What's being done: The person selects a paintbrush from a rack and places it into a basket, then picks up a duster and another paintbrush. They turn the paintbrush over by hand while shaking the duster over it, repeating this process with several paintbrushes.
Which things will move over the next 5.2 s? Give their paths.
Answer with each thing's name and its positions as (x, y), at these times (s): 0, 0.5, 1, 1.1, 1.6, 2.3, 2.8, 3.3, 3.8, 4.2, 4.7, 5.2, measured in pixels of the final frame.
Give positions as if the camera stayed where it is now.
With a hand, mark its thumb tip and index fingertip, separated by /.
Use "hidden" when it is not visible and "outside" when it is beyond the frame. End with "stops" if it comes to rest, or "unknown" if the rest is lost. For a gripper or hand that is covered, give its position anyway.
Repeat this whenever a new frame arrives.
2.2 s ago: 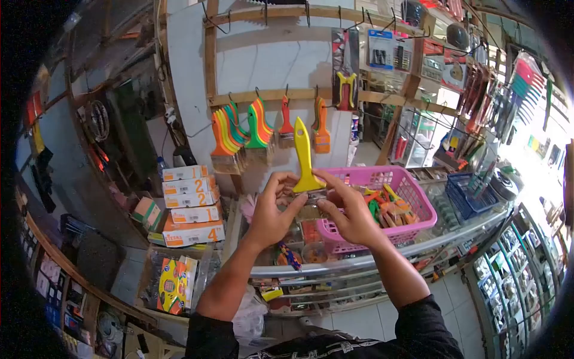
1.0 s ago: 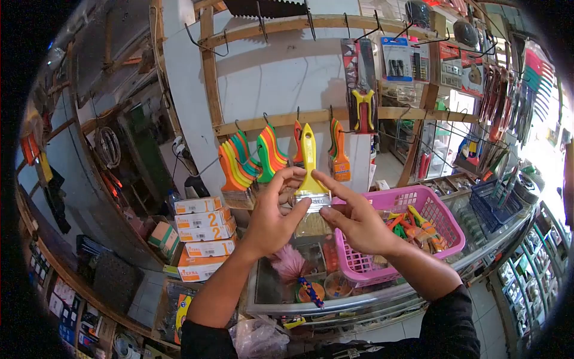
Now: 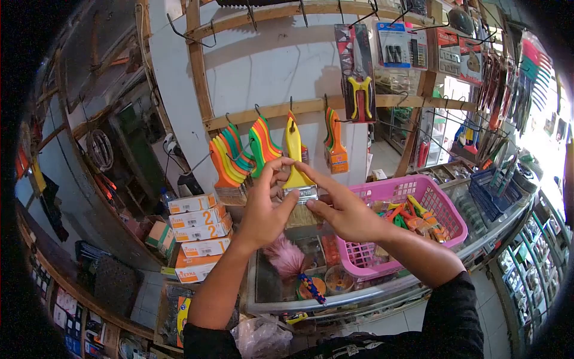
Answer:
yellow-handled paintbrush: (297, 171) (296, 147) stops
red-handled paintbrush in plastic sleeve: hidden hidden hidden hidden hidden hidden (417, 233) (415, 236) (416, 218) (429, 207) stops
left hand: (297, 192)/(291, 162) (297, 182)/(293, 149) (301, 191)/(294, 158) (306, 197)/(299, 163) (380, 244)/(377, 212) (415, 238)/(414, 212) (419, 240)/(409, 228) (418, 236)/(410, 226) (406, 210)/(407, 211) (407, 192)/(415, 203) (424, 217)/(417, 207) (428, 223)/(416, 206)
right hand: (310, 206)/(302, 161) (304, 189)/(302, 147) (311, 201)/(302, 162) (320, 211)/(306, 171) (397, 238)/(385, 206) (435, 238)/(422, 215) (428, 235)/(415, 222) (432, 233)/(421, 219) (425, 232)/(418, 207) (433, 220)/(432, 214) (434, 221)/(429, 200) (427, 226)/(423, 214)

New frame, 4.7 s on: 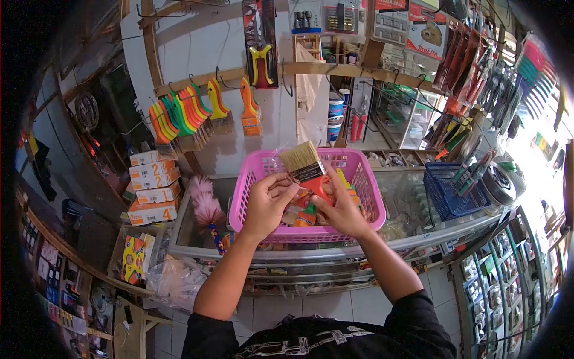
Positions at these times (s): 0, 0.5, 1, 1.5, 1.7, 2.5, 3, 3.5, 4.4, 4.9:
red-handled paintbrush in plastic sleeve: (311, 176) (309, 179) (293, 190) (298, 196) (307, 192) (295, 206) (313, 192) (304, 199) (298, 218) (287, 229)
left hand: (296, 187)/(295, 177) (291, 194)/(286, 174) (292, 193)/(294, 184) (303, 194)/(293, 176) (287, 186)/(290, 173) (301, 201)/(299, 189) (323, 212)/(306, 183) (296, 191)/(295, 178) (289, 202)/(290, 186) (272, 196)/(277, 188)
right hand: (315, 196)/(317, 172) (311, 200)/(311, 186) (300, 218)/(294, 205) (301, 210)/(299, 199) (310, 205)/(306, 211) (302, 224)/(299, 223) (318, 209)/(325, 184) (308, 226)/(327, 194) (297, 194)/(299, 176) (288, 205)/(289, 188)

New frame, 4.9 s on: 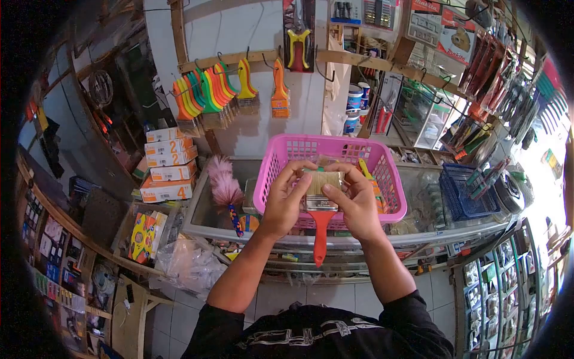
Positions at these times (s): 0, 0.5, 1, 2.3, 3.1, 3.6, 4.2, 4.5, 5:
red-handled paintbrush in plastic sleeve: (321, 211) (330, 211) (318, 213) (200, 210) (179, 200) (173, 200) (177, 189) (182, 181) (182, 185)
pink feather duster: (226, 189) (226, 189) (226, 189) (226, 189) (239, 178) (214, 185) (198, 217) (202, 199) (195, 214)
left hand: (308, 177)/(313, 169) (312, 179)/(321, 176) (307, 186)/(304, 187) (193, 221)/(205, 219) (174, 211)/(184, 205) (168, 212)/(177, 206) (170, 212)/(179, 207) (171, 209)/(179, 201) (171, 209)/(180, 201)
right hand: (325, 187)/(326, 170) (334, 185)/(338, 176) (321, 192)/(329, 188) (212, 191)/(215, 195) (225, 222)/(231, 213) (205, 234)/(211, 221) (204, 243)/(209, 230) stops

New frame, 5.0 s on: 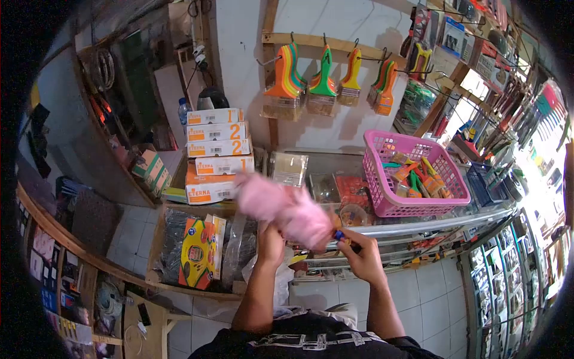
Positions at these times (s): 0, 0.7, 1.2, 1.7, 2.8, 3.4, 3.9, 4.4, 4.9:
red-handled paintbrush in plastic sleeve: (288, 177) (281, 186) (277, 232) (287, 193) (287, 212) (330, 223) (342, 202) (304, 204) (310, 207)
pink feather duster: (290, 214) (280, 218) (290, 192) (279, 224) (306, 180) (367, 157) (387, 159) (327, 187) (328, 182)
left hand: (274, 209)/(279, 199) (266, 212)/(274, 202) (276, 219)/(274, 208) (283, 228)/(277, 214) (289, 219)/(288, 209) (310, 210)/(303, 200) (340, 222)/(340, 207) (299, 210)/(301, 198) (304, 216)/(307, 205)
right hand: (341, 243)/(344, 229) (338, 244)/(338, 228) (339, 244)/(341, 228) (335, 251)/(336, 235) (351, 226)/(355, 211) (351, 233)/(356, 214) (346, 223)/(351, 217) (361, 233)/(361, 236) (357, 234)/(356, 235)

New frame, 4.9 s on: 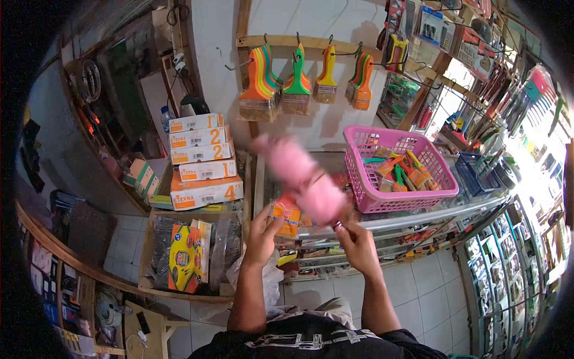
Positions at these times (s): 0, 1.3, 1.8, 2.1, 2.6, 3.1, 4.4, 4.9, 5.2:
red-handled paintbrush in plastic sleeve: (287, 207) (293, 184) (283, 211) (264, 209) (260, 201) (282, 184) (286, 227) (343, 191) (376, 157)
pink feather duster: (308, 181) (263, 213) (279, 200) (300, 185) (295, 201) (284, 210) (299, 173) (304, 172) (304, 172)
left hand: (281, 217)/(285, 205) (270, 229)/(281, 223) (264, 224)/(268, 210) (264, 221)/(258, 201) (243, 215)/(249, 199) (242, 222)/(246, 208) (280, 241)/(274, 230) (335, 209)/(330, 194) (368, 178)/(362, 157)
right hand: (337, 232)/(337, 233) (320, 230)/(323, 218) (332, 234)/(333, 226) (337, 235)/(338, 229) (349, 232)/(352, 226) (343, 240)/(345, 235) (302, 211)/(310, 195) (346, 218)/(345, 191) (379, 187)/(379, 159)

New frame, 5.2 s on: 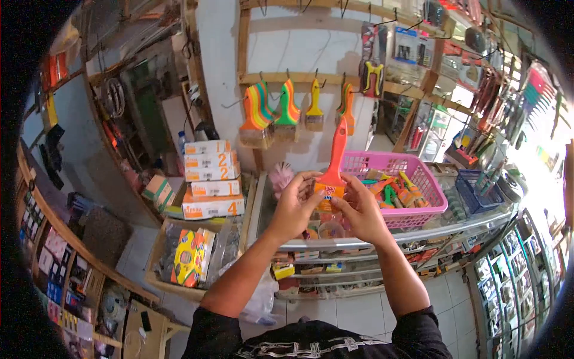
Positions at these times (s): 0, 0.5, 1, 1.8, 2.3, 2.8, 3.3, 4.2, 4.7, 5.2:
red-handled paintbrush in plastic sleeve: (333, 175) (330, 118) (324, 116) (318, 122) (315, 113) stops
left hand: (324, 192)/(321, 175) (319, 134)/(315, 116) (314, 126)/(311, 109) (314, 131)/(311, 112) (312, 133)/(308, 112) (319, 159)/(318, 135) (352, 198)/(355, 178) (397, 204)/(398, 193) (400, 207)/(402, 193) (405, 203)/(407, 190)
right hand: (334, 200)/(337, 176) (330, 138)/(334, 119) (325, 130)/(328, 118) (325, 135)/(324, 104) (325, 130)/(322, 103) (325, 146)/(322, 113) (360, 192)/(356, 162) (418, 200)/(409, 187) (418, 203)/(408, 194) (417, 193)/(408, 184)

